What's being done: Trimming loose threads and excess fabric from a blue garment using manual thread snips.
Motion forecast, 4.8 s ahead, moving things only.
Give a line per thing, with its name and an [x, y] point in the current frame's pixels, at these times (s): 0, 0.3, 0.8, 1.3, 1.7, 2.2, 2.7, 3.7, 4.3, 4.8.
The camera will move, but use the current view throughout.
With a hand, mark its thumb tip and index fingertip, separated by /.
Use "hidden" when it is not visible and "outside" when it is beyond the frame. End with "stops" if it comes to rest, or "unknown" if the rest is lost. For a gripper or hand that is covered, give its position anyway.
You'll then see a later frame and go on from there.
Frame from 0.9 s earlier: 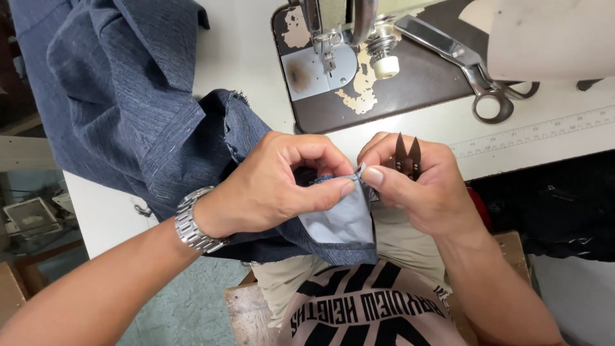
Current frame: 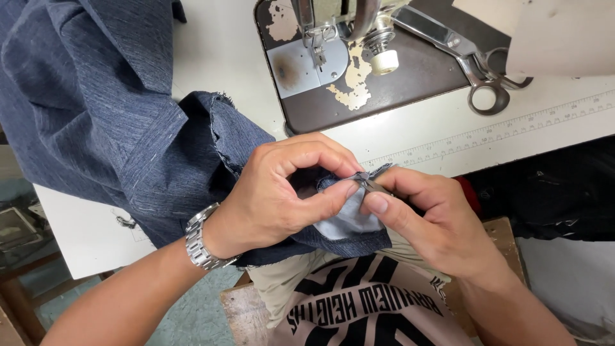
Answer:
blue denim garment: [165, 136] [166, 137] [169, 137] [173, 138] [173, 138] [170, 139] [166, 135] [183, 130] [184, 133] [176, 139]
black thread snips: [382, 191] [383, 191] [381, 189] [383, 189] [382, 191] [407, 195] [388, 163] [389, 198] [390, 195] [395, 189]
left hand: [356, 185]/[351, 180] [358, 185]/[353, 179] [363, 187]/[359, 183] [367, 186]/[361, 190] [362, 188]/[363, 190] [360, 194]/[360, 191] [357, 199]/[352, 194] [362, 191]/[356, 187] [361, 181]/[361, 185] [355, 198]/[352, 192]
right hand: [373, 199]/[367, 210] [373, 198]/[367, 210] [379, 197]/[369, 213] [381, 197]/[371, 216] [383, 198]/[370, 222] [376, 196]/[384, 192] [359, 174]/[368, 179] [374, 204]/[368, 215] [371, 198]/[367, 209] [373, 193]/[374, 187]

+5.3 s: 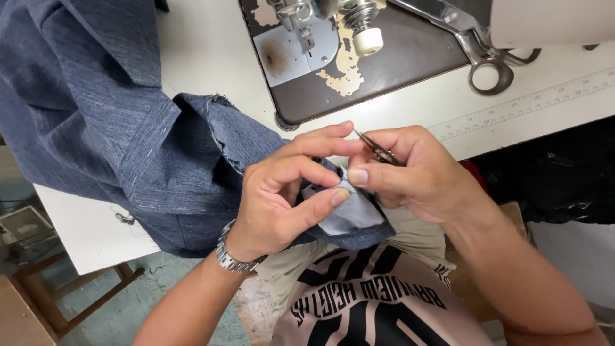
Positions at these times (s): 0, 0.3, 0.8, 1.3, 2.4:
black thread snips: [382, 155] [397, 161] [384, 197] [386, 194] [397, 163]
left hand: [344, 193]/[336, 189] [339, 191]/[330, 186] [347, 191]/[340, 188] [350, 185]/[343, 189] [338, 219]/[328, 213]
right hand: [351, 172]/[355, 178] [396, 170]/[376, 164] [365, 203]/[362, 213] [367, 198]/[368, 209] [371, 171]/[362, 179]

